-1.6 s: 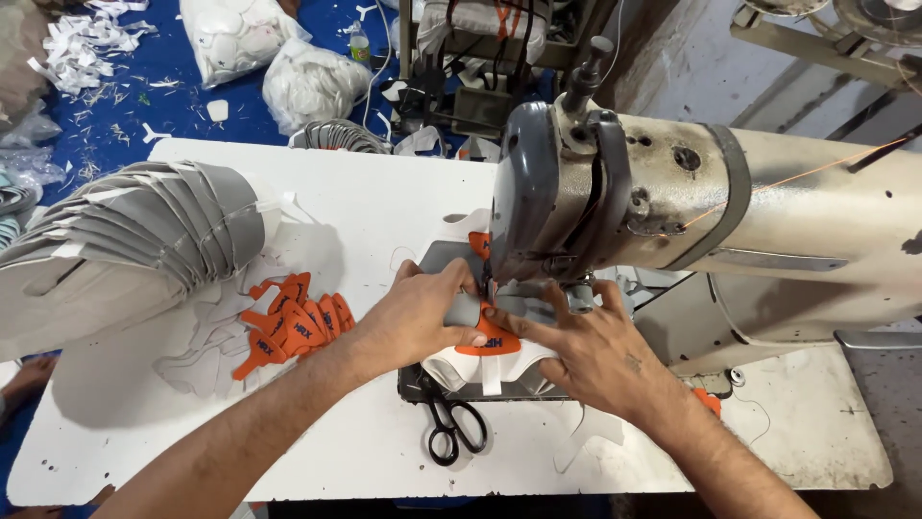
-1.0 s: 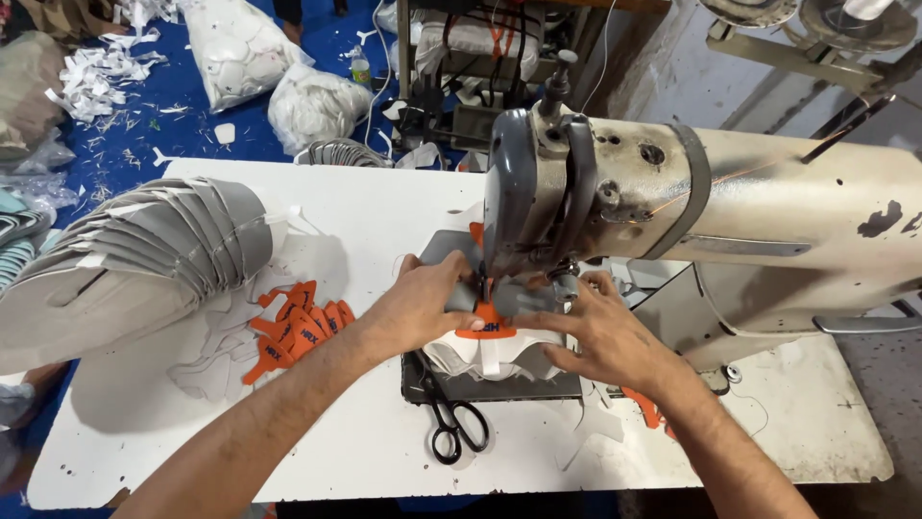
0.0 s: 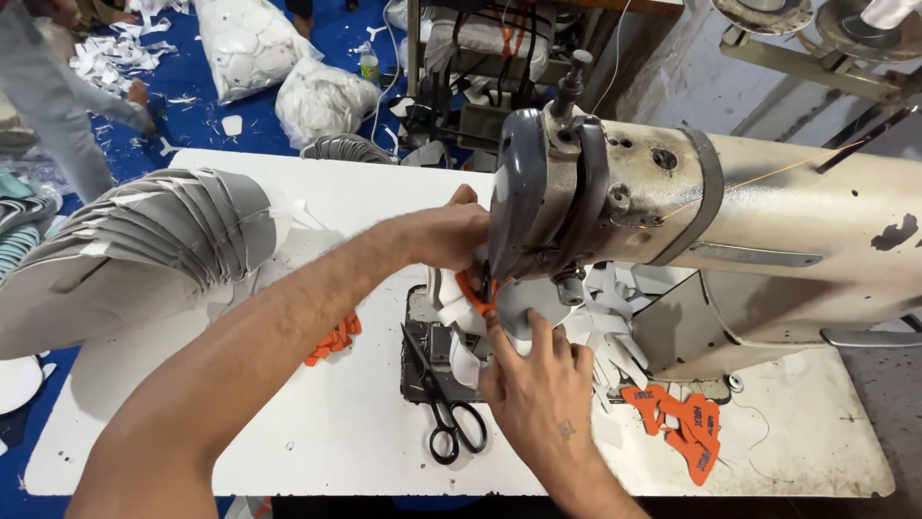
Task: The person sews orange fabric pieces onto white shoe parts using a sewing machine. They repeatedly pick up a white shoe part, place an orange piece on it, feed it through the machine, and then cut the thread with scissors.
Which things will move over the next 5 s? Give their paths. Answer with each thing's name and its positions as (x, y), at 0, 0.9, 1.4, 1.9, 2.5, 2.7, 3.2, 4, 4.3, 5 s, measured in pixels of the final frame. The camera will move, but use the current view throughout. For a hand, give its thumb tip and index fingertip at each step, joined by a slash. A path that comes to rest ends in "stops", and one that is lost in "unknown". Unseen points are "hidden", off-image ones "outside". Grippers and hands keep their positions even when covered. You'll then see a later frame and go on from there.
black scissors: (445, 412) (445, 412) (445, 412) (445, 412) (445, 412) (445, 412) (441, 450) (422, 423) (429, 408) (422, 449)
grey and white shoe upper with orange patch: (462, 236) (462, 236) (462, 236) (398, 270) (394, 281) (387, 284) (381, 288) (353, 320) (345, 319) hidden
grey and white shoe upper with orange patch: (475, 310) (465, 306) (461, 308) (480, 332) (485, 316) (486, 312) (483, 322) (473, 321) (473, 321) (483, 325)
left hand: (467, 269)/(500, 257) (464, 283)/(466, 246) (462, 285)/(459, 246) (480, 344)/(468, 299) (489, 319)/(463, 281) (490, 313)/(467, 288) (474, 329)/(448, 309) (400, 330)/(377, 332) (379, 332)/(367, 319) (485, 317)/(484, 302)
right hand: (496, 364)/(496, 320) (532, 325)/(518, 305) (528, 330)/(514, 306) (541, 292)/(532, 273) (511, 257)/(511, 236) (520, 253)/(513, 240) (455, 449)/(460, 414) (420, 430)/(441, 402) (422, 414)/(442, 404) (498, 373)/(500, 343)

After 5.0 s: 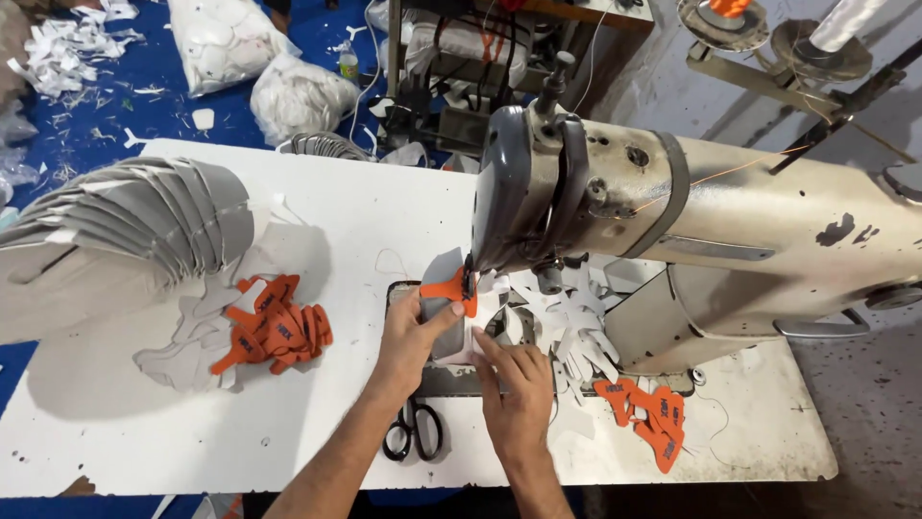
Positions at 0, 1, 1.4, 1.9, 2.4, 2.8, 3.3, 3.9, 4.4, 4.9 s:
grey and white shoe upper with orange patch: (461, 314) (454, 308) (456, 304) (454, 328) (457, 315) (460, 316) (464, 308) (467, 293) (460, 278) (456, 276)
left hand: (463, 306)/(462, 293) (416, 300)/(433, 294) (427, 282)/(414, 252) (424, 336)/(419, 323) (441, 339)/(443, 305) (458, 362)/(451, 323) (468, 358)/(466, 312) (441, 314)/(449, 286) (443, 297)/(455, 275) (64, 294)/outside
right hand: (476, 360)/(477, 331) (493, 325)/(484, 298) (493, 322)/(484, 295) (487, 348)/(493, 304) (503, 337)/(486, 291) (513, 312)/(488, 277) (514, 282)/(490, 268) (517, 296)/(499, 277) (723, 317)/(746, 318) (635, 413)/(634, 377)

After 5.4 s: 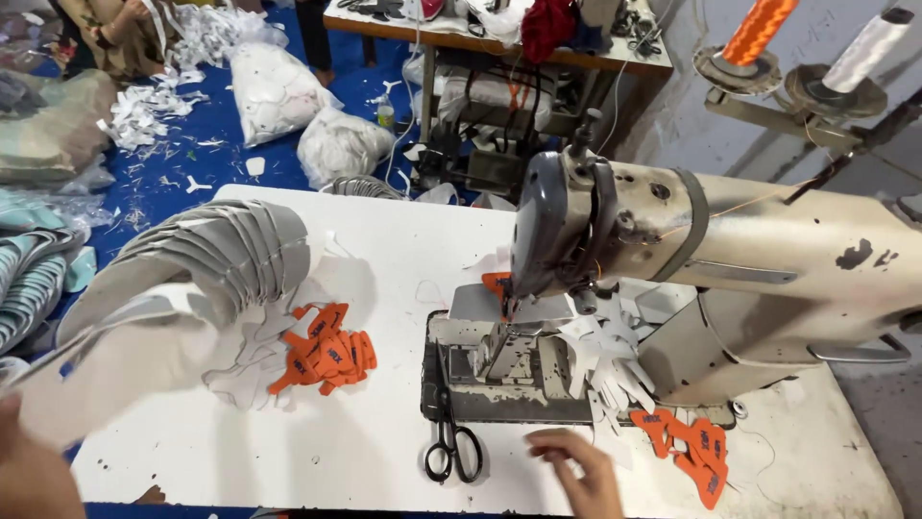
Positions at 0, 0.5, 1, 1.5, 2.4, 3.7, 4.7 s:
grey and white shoe upper: (122, 353) (471, 413) (451, 375) (453, 375) (446, 372) (457, 385) (448, 366)
orange logo patch: hidden hidden hidden hidden hidden (296, 366) (473, 406)
left hand: (34, 402)/(24, 399) (409, 365)/(386, 343) (484, 401)/(470, 377) (476, 411)/(468, 373) (477, 416)/(469, 375) (304, 372)/(293, 356) (471, 410)/(465, 395)
right hand: (551, 455)/(531, 443) (529, 438)/(530, 407) (531, 421)/(516, 390) (513, 402)/(507, 391) (509, 414)/(502, 392) (505, 416)/(512, 392) (494, 407)/(500, 380)

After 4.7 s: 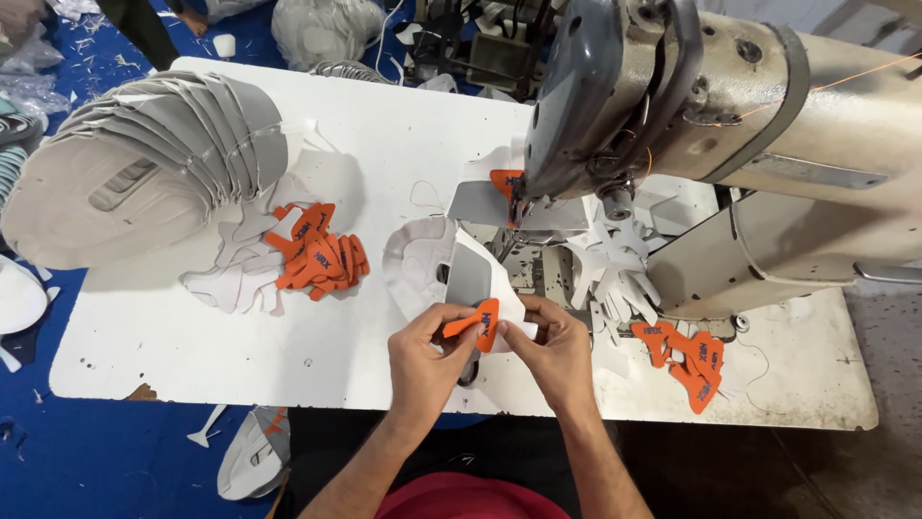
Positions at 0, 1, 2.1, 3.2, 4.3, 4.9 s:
grey and white shoe upper: (454, 281) (502, 382) (508, 272) (495, 259) (487, 247) (482, 250)
orange logo patch: (480, 323) (498, 401) (507, 273) (500, 235) (497, 210) (490, 208)
left hand: (478, 327)/(471, 312) (495, 407)/(501, 363) (504, 273)/(488, 228) (500, 226)/(530, 175) (490, 209)/(499, 173) (486, 214)/(486, 173)
right hand: (501, 325)/(509, 298) (564, 404)/(507, 374) (581, 291)/(518, 246) (547, 293)/(529, 251) (558, 261)/(536, 233) (559, 255)/(547, 239)

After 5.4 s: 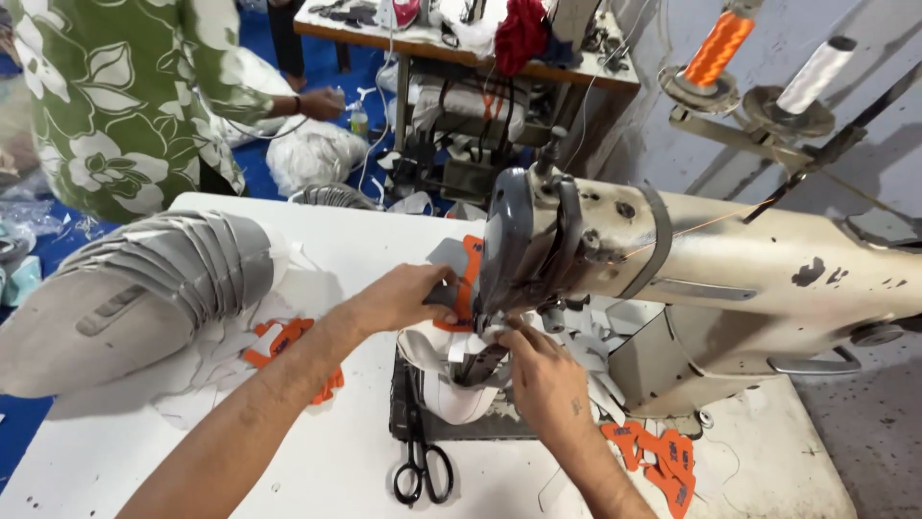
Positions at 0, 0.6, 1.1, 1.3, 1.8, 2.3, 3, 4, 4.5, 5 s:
grey and white shoe upper with orange patch: (455, 254) (425, 294) (414, 307) (411, 308) (409, 311) (396, 322) (384, 186) hidden hidden hidden
grey and white shoe upper: (454, 353) (473, 369) (469, 361) (468, 358) (468, 363) (467, 356) (467, 356) (462, 351) stops
orange logo patch: (464, 310) (460, 343) (460, 342) (457, 339) (460, 338) (464, 339) (464, 339) (449, 316) stops
left hand: (452, 319)/(452, 281) (461, 356)/(437, 334) (463, 351)/(435, 343) (460, 347)/(434, 341) (460, 356)/(431, 340) (384, 345)/(375, 334) (417, 340)/(420, 330) (459, 331)/(453, 321) (456, 336)/(453, 330) (417, 321)/(428, 297)
right hand: (517, 354)/(505, 339) (524, 302)/(514, 310) (491, 304)/(489, 292) (505, 301)/(506, 292) (409, 488)/(421, 447) (432, 502)/(439, 490) (436, 466)/(435, 435) (493, 386)/(480, 350) (496, 375)/(486, 346) (498, 375)/(487, 347)

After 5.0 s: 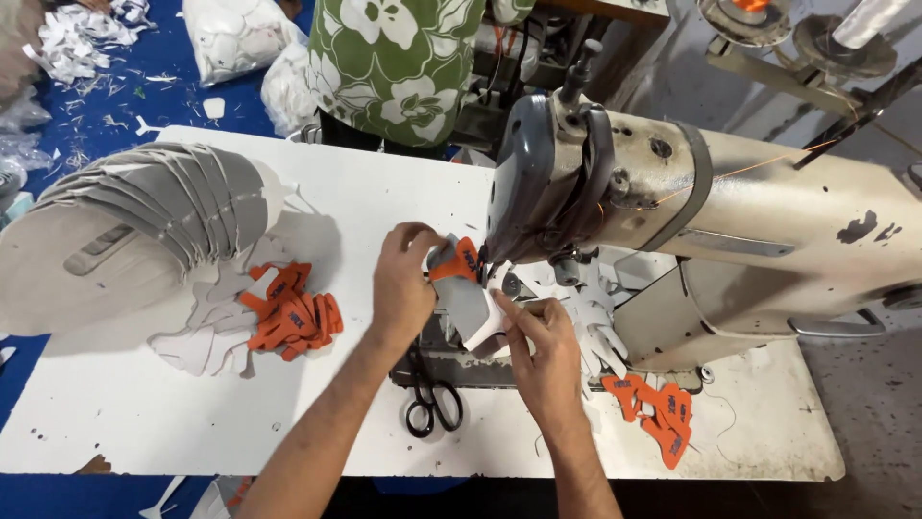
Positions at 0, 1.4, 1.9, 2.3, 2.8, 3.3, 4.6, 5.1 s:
grey and white shoe upper: (468, 300) (479, 302) (483, 280) (492, 266) (467, 255) stops
orange logo patch: (460, 262) (478, 290) (477, 269) (476, 251) (473, 243) stops
grey and white shoe upper: hidden hidden hidden hidden (113, 267) (202, 298) (422, 338) (421, 341)
left hand: (427, 267)/(439, 242) (485, 342)/(477, 313) (455, 302)/(455, 289) (463, 288)/(466, 276) (80, 302)/outside (116, 358)/(84, 352) (456, 371)/(451, 346) (457, 376)/(454, 354)
right hand: (509, 324)/(499, 295) (535, 281)/(514, 267) (537, 303)/(531, 287) (724, 357)/(760, 323) (586, 388)/(579, 374) (451, 388)/(433, 382) (487, 375)/(481, 359) (493, 377)/(481, 361)

